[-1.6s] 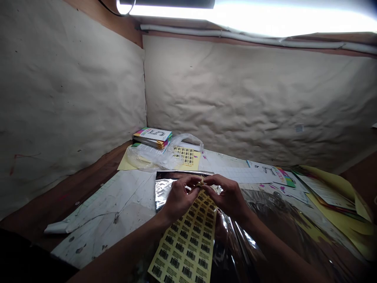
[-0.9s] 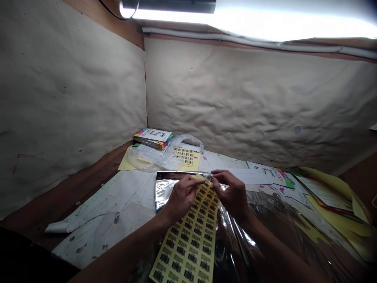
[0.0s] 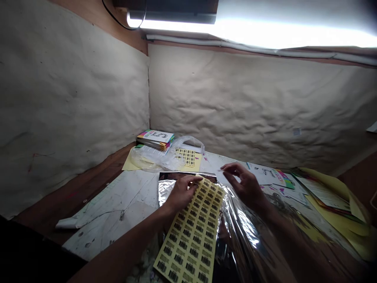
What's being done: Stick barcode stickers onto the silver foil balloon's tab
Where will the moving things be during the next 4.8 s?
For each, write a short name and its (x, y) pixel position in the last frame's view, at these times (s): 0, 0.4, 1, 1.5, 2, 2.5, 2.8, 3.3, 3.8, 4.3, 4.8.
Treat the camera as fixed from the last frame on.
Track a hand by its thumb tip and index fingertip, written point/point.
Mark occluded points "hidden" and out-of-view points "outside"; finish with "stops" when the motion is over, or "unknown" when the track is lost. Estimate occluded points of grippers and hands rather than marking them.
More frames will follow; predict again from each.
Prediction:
yellow barcode sticker sheet: (195, 231) (194, 225) (195, 191) (193, 203) (196, 212) (195, 211) (192, 209) (190, 204) (171, 237) outside (196, 267)
silver foil balloon: (234, 226) (232, 223) (229, 218) (234, 204) (234, 204) (234, 204) (234, 204) (234, 204) (233, 207) (230, 197) (227, 171)
small clear barcode sticker: (221, 172) (228, 186) (240, 213) (252, 239) (234, 234) (231, 233) (230, 234) hidden hidden hidden hidden
left hand: (199, 186)/(205, 180) (190, 181)/(193, 177) (180, 169)/(180, 162) (188, 179)/(186, 167) (194, 185)/(193, 171) (193, 184)/(192, 170) (191, 181)/(189, 168) (186, 180)/(187, 167) (199, 199)/(209, 185) (222, 257)/(229, 234) (221, 262)/(227, 226)

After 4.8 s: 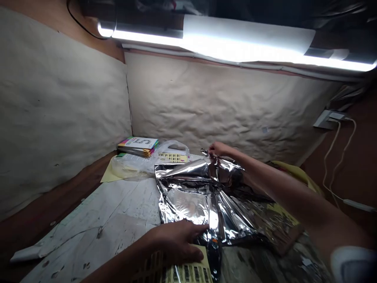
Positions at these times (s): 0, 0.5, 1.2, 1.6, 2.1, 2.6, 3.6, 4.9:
yellow barcode sticker sheet: (180, 271) (184, 236) (182, 238) (178, 239) (177, 243) (178, 245) (181, 244) (163, 254)
silver foil balloon: (209, 171) (203, 165) (207, 168) stops
small clear barcode sticker: hidden hidden hidden hidden hidden (184, 192) (178, 198) (215, 229)
left hand: (202, 260)/(209, 224) (194, 198)/(192, 186) (189, 194)/(190, 194) (184, 190)/(186, 192) (185, 192)/(185, 197) (185, 193)/(186, 197) (181, 195)/(190, 187) (179, 202)/(183, 186)
right hand: (206, 152)/(209, 154) (199, 153)/(198, 154) (192, 193)/(189, 192) (187, 190)/(181, 189) (189, 191)/(183, 192) (189, 192)/(184, 192) (183, 197)/(180, 195) (217, 224)/(217, 223)

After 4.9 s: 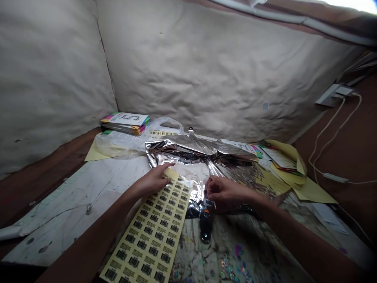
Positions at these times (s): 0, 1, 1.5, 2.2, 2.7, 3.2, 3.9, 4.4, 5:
yellow barcode sticker sheet: (156, 226) (152, 227) (165, 256) (186, 230) (185, 209) (187, 211) (190, 213) stops
silver foil balloon: (209, 175) (209, 175) (210, 179) (203, 146) (196, 145) (203, 146) stops
left hand: (172, 179)/(176, 163) (173, 181)/(178, 163) (184, 244)/(205, 216) (187, 237)/(198, 196) (186, 178)/(183, 163) (182, 175)/(183, 173) (184, 172)/(183, 175) (181, 172)/(177, 160) (179, 178)/(187, 176)
right hand: (210, 198)/(210, 197) (220, 219)/(206, 214) (214, 202)/(216, 204) (204, 125)/(206, 126) (196, 134)/(195, 133) (189, 174)/(185, 157) (184, 176)/(180, 173) (191, 163)/(190, 168) (186, 174)/(182, 170)

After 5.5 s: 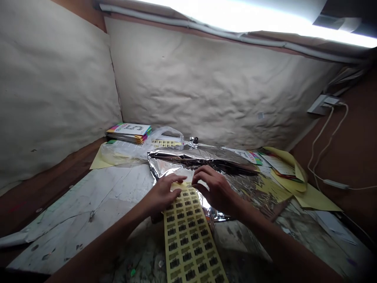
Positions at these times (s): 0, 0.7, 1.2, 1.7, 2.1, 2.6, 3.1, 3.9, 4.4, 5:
yellow barcode sticker sheet: (188, 236) (151, 244) (149, 250) (157, 255) (163, 258) (175, 259) (181, 254) (190, 214) (189, 225) (201, 222)
silver foil balloon: (210, 189) (210, 189) (210, 189) (208, 188) (207, 182) (208, 182) (205, 169) (201, 154) stops
small clear barcode sticker: (192, 186) (207, 208) (207, 212) hidden hidden hidden hidden hidden hidden hidden
small clear barcode sticker: hidden hidden hidden hidden hidden hidden hidden (194, 171) (188, 182) (183, 178)
left hand: (180, 190)/(187, 178) (172, 203)/(182, 184) (171, 213)/(186, 192) unknown
right hand: (196, 184)/(196, 185) (208, 204)/(212, 208) (218, 218)/(205, 213) (214, 214)/(212, 215) (208, 197)/(211, 200) (208, 196)/(216, 196) (203, 157)/(205, 158) (193, 152)/(188, 150) (188, 187)/(188, 160) (187, 181)/(183, 180)

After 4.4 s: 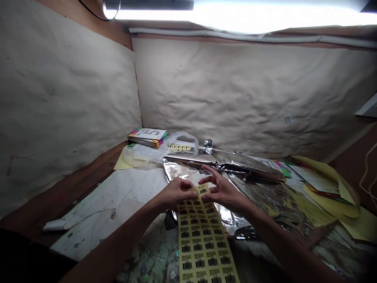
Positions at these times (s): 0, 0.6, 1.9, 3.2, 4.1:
yellow barcode sticker sheet: (203, 238) (217, 237) (213, 238) (184, 265) (180, 267)
small clear barcode sticker: (203, 190) (197, 186) (206, 180) (226, 222) (227, 226)
left hand: (200, 195)/(200, 197) (199, 187)/(199, 190) (196, 190)/(203, 195) (199, 227)/(214, 219) (198, 230)/(213, 222)
right hand: (203, 197)/(203, 167) (202, 189)/(198, 188) (209, 182)/(209, 185) (229, 217)/(232, 222) (240, 235)/(227, 229)

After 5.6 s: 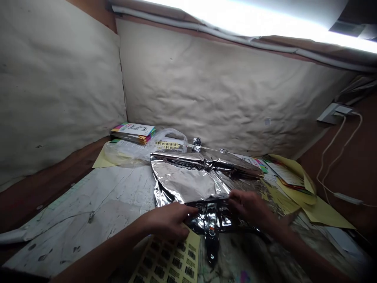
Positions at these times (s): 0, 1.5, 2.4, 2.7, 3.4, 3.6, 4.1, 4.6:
yellow barcode sticker sheet: (168, 261) (189, 236) (190, 242) (190, 244) (186, 248) (180, 250) (169, 257) (169, 258)
silver foil balloon: (211, 187) (234, 172) stops
small clear barcode sticker: hidden hidden hidden hidden (195, 197) (209, 196) (213, 215) (213, 218)
left hand: (185, 232)/(203, 214) (194, 197)/(193, 180) (192, 195)/(191, 198) (192, 198)/(190, 201) (192, 200)/(182, 208) (191, 203)/(182, 209) (191, 216)/(182, 220) (191, 216)/(182, 220)
right hand: (227, 199)/(226, 202) (199, 196)/(194, 197) (199, 193)/(200, 181) (199, 196)/(194, 194) (199, 199)/(196, 201) (211, 195)/(211, 197) (212, 212)/(211, 214) (212, 215)/(209, 205)

